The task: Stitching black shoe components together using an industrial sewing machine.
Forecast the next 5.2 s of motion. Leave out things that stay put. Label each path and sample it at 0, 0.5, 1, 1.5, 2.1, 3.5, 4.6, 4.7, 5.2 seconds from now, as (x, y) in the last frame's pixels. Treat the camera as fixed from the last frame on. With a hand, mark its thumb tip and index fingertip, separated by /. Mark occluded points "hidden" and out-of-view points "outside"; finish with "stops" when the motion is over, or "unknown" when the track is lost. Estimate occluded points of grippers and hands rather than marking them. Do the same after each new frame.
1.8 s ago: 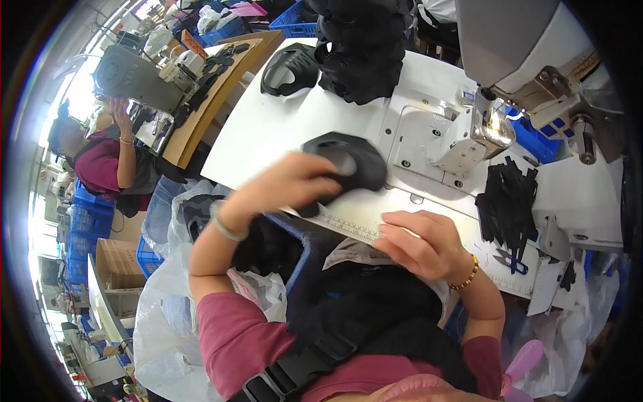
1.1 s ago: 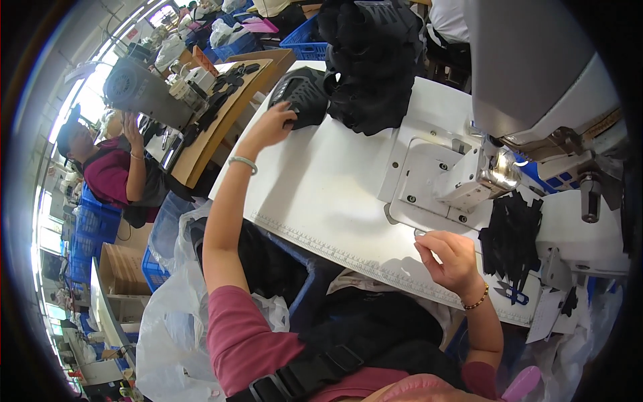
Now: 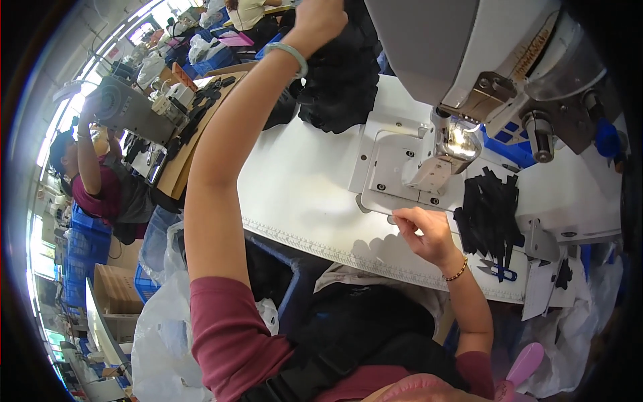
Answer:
black shoe upper: (347, 25) (277, 124) (390, 176) (418, 171) (421, 165) (399, 162) stops
short black webbing strip: hidden hidden hidden hidden hidden (507, 166) (439, 227) (436, 226) (430, 222)
left hand: (347, 9)/outside (243, 155)/(265, 131) (395, 174)/(382, 180) (421, 127)/(424, 131) (421, 128)/(422, 142) (406, 214)/(409, 210) (423, 216)/(439, 203) (428, 218)/(435, 207) (421, 220)/(428, 210)
right hand: (398, 221)/(399, 216) (356, 218)/(361, 186) (397, 204)/(400, 205) (442, 167)/(440, 174) (435, 173)/(434, 173) (525, 165)/(527, 159) (443, 225)/(443, 220) (440, 227)/(443, 220) (436, 225)/(440, 218)

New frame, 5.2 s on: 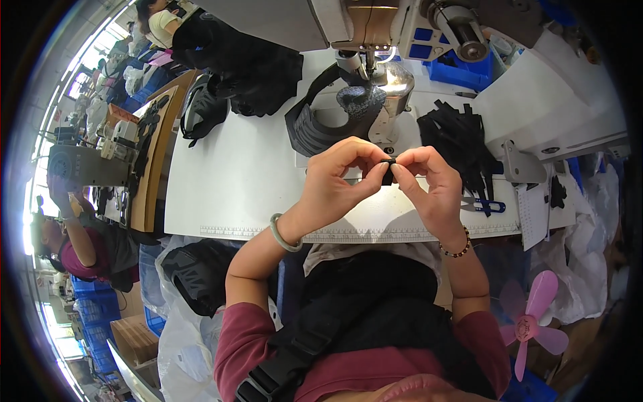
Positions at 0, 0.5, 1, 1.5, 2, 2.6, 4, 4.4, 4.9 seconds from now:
black shoe upper: (332, 119) (332, 119) (332, 119) (332, 119) (355, 120) (355, 118) (349, 117) (349, 122) (275, 157)
short black webbing strip: (388, 171) (384, 171) (383, 160) (343, 91) (358, 91) (362, 93) (365, 87) (366, 89) hidden
left hand: (378, 171)/(382, 158) (379, 165)/(378, 158) (371, 156)/(368, 156) (325, 90)/(330, 97) (346, 89)/(345, 97) (349, 90)/(346, 98) (352, 72)/(355, 83) (352, 78)/(358, 84) (269, 176)/(284, 134)
right hand: (394, 172)/(397, 164) (389, 167)/(397, 158) (386, 170)/(389, 145) (384, 127)/(394, 123) (373, 120)/(391, 116) (373, 126)/(378, 97) (377, 112)/(395, 109) (376, 121)/(395, 113) (313, 166)/(297, 126)

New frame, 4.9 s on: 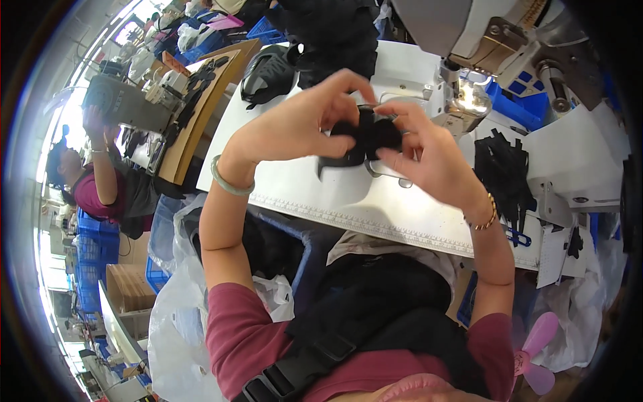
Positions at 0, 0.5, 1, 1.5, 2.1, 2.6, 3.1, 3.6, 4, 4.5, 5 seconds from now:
black shoe upper: (354, 139) (366, 134) (372, 150) (294, 158) (265, 77) stops
black shoe upper: hidden hidden hidden hidden (327, 5) outside (337, 165) (404, 121) (423, 125) (424, 133) (406, 119)
left hand: (344, 156)/(370, 120) (366, 132)/(374, 98) (366, 159)/(369, 130) (272, 144)/(272, 131) (243, 31)/(241, 33) outside (302, 147)/(331, 138) (410, 96)/(404, 96) (435, 76)/(436, 94) (436, 78)/(437, 102) (427, 132)/(414, 115)
right hand: (387, 158)/(383, 117) (399, 171)/(392, 159) (394, 165)/(399, 146) (333, 230)/(322, 208) (376, 200)/(363, 189) (372, 203)/(360, 198) (361, 218)/(352, 217) (435, 140)/(424, 152) (454, 128)/(440, 128) (456, 131)/(441, 132) (523, 153)/(520, 150)

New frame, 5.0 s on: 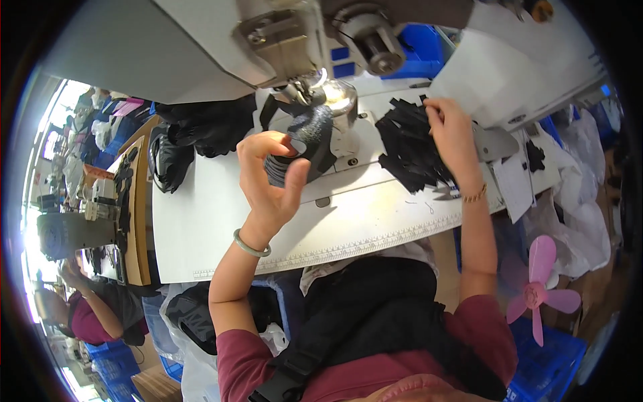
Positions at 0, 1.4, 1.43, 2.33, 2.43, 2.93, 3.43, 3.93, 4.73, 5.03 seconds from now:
black shoe upper: (305, 141) (305, 141) (305, 141) (305, 141) (305, 141) (305, 141) (305, 141) (312, 155) (323, 143) (318, 149)
short black webbing strip: hidden (358, 166) (358, 166) (323, 186) (324, 184) (337, 176) (319, 158) (311, 118) (311, 116) (317, 114)
left hand: (304, 156)/(284, 149) (353, 167)/(356, 151) (353, 168)/(357, 153) (319, 198)/(311, 187) (315, 187)/(311, 182) (328, 181)/(324, 175) (307, 159)/(308, 157) (293, 120)/(299, 126) (299, 116)/(299, 125) (304, 118)/(305, 123)
right hand: (432, 108)/(429, 106) (365, 161)/(363, 155) (366, 162)/(364, 156) (336, 183)/(333, 182) (331, 179)/(329, 176) (341, 188)/(334, 167) (340, 176)/(350, 151) (326, 132)/(350, 147) (328, 143)/(323, 119) (327, 146)/(323, 120)

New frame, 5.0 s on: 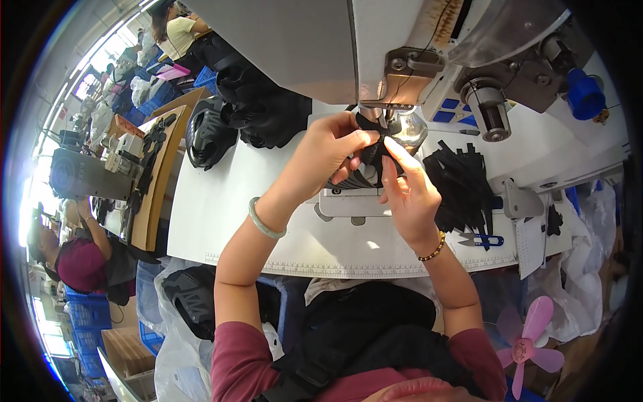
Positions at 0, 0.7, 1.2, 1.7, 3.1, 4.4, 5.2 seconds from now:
black shoe upper: (366, 167) (364, 169) (356, 170) (345, 167) (294, 212) hidden hidden
black shoe upper: (252, 55) (252, 55) (252, 55) (252, 55) (252, 55) (262, 48) (213, 166)
left hand: (369, 135)/(368, 140) (371, 127)/(375, 131) (365, 113)/(368, 119) (358, 123)/(354, 133) (277, 221)/(265, 202) (282, 37)/(258, 24) (201, 191)/(220, 170)
right hand: (382, 167)/(387, 143) (380, 172)/(388, 141) (387, 159)/(407, 157) (367, 177)/(387, 175) (314, 229)/(319, 214) (319, 245)/(309, 239) (304, 249)/(303, 198)

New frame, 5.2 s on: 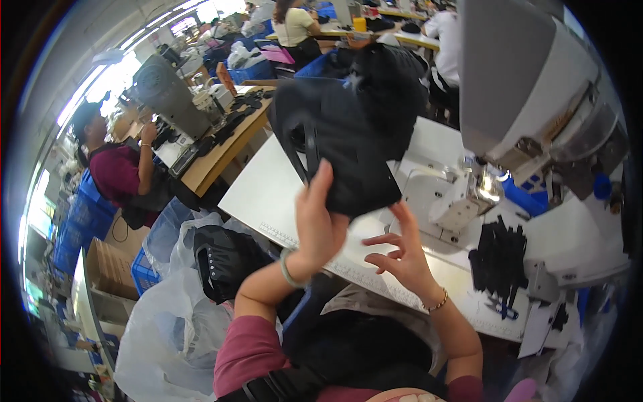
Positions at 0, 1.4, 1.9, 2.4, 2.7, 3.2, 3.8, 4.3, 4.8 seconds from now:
black shoe upper: (337, 146) (455, 199) (442, 200) (443, 203) (447, 201) (440, 193) stops
short black webbing strip: hidden hidden hidden hidden (505, 216) (493, 228) (477, 249) (472, 248) (464, 245)
left hand: (321, 158)/(343, 151) (465, 160)/(462, 173) (456, 153)/(457, 160) (462, 174)/(458, 179) (461, 187)/(450, 175) (476, 240)/(496, 232) (474, 250)/(480, 240) (472, 247)/(473, 240) (458, 239)/(454, 240)
right hand: (372, 251)/(387, 209) (468, 208)/(460, 212) (462, 217)/(451, 221) (512, 230)/(514, 229) (508, 225)/(511, 225) (498, 249)/(494, 246) (481, 254)/(483, 249) (476, 250)/(482, 244) (461, 260)/(473, 239)

